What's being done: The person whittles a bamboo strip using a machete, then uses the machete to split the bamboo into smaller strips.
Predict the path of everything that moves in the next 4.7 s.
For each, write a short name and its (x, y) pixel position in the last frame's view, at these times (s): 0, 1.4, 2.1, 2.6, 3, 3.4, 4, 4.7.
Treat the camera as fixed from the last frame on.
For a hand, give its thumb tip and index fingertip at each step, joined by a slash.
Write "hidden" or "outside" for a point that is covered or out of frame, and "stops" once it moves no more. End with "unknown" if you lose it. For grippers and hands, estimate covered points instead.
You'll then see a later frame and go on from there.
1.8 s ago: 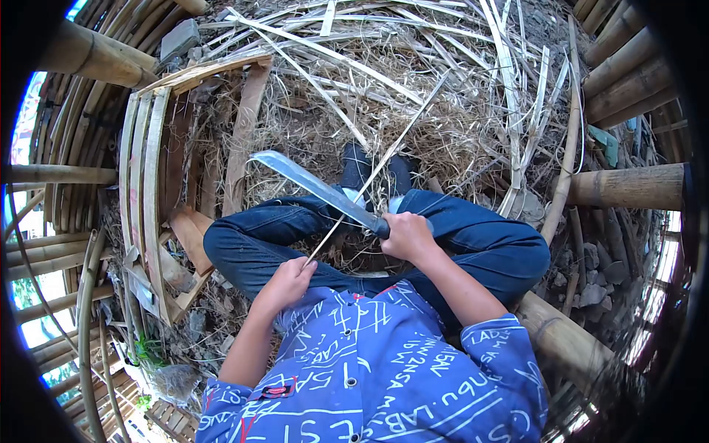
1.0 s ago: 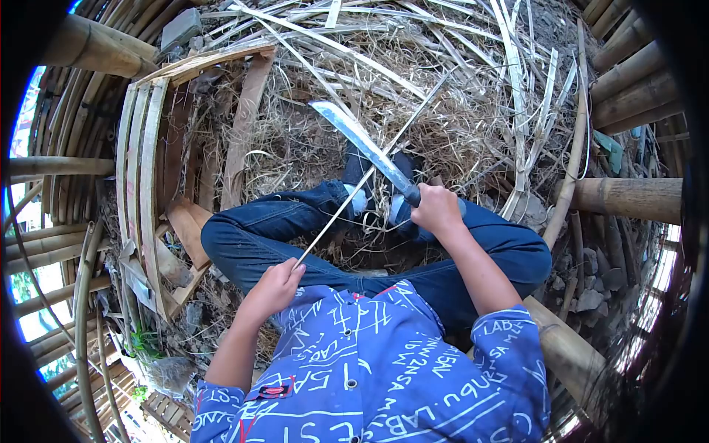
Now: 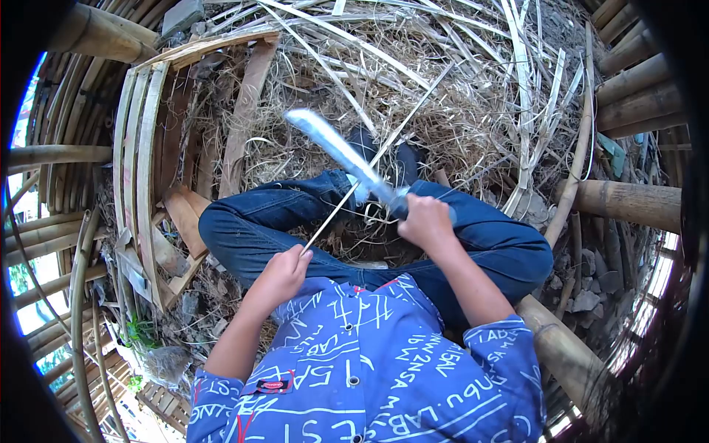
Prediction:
steel machete with dark handle: (363, 172) (404, 137) (407, 125) (417, 118) (420, 127) (485, 103) (502, 119) (294, 203)
long thin bamboo strip: (346, 198) (345, 199) (334, 207) (327, 195) (329, 198) (290, 216) (272, 195) (311, 202)
left hand: (309, 249)/(300, 259) (310, 252)/(300, 261) (297, 260)/(289, 269) (281, 261)/(273, 270) (276, 260)/(267, 268) (229, 293)/(223, 300) (249, 236)/(235, 243) (298, 239)/(280, 247)
right hand: (407, 215)/(412, 207) (449, 167)/(452, 161) (440, 158)/(444, 152) (449, 150)/(453, 145) (461, 160)/(464, 155) (505, 143)/(514, 143) (487, 170)/(490, 172) (351, 241)/(352, 230)

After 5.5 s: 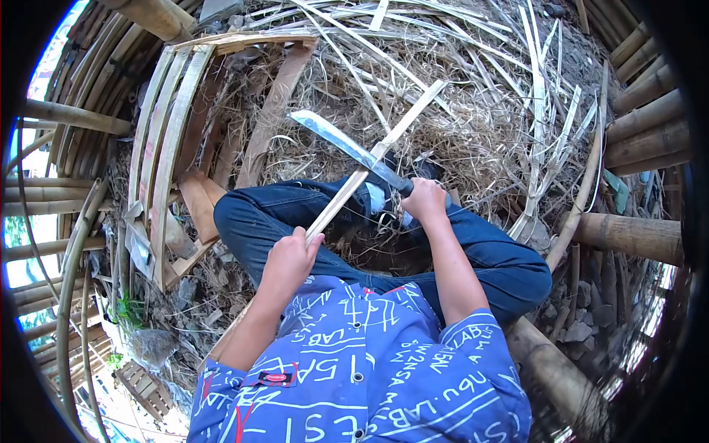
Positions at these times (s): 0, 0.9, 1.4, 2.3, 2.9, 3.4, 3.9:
steel machete with dark handle: (368, 162) (378, 157) (356, 170) (389, 160) (392, 158) (387, 157) (390, 152)
long thin bamboo strip: (335, 207) (328, 213) (317, 218) (324, 216) (322, 212) (319, 216) (324, 220)
left hand: (320, 233)/(303, 243) (313, 239)/(295, 248) (304, 231)/(286, 244) (304, 232)/(291, 249) (292, 223)/(289, 241) (289, 228)/(285, 244) (295, 229)/(292, 246)
right hand: (407, 196)/(413, 188) (414, 188)/(418, 183) (396, 199)/(400, 191) (423, 194)/(426, 188) (425, 190)/(430, 186) (421, 189)/(425, 182) (425, 183)/(428, 179)

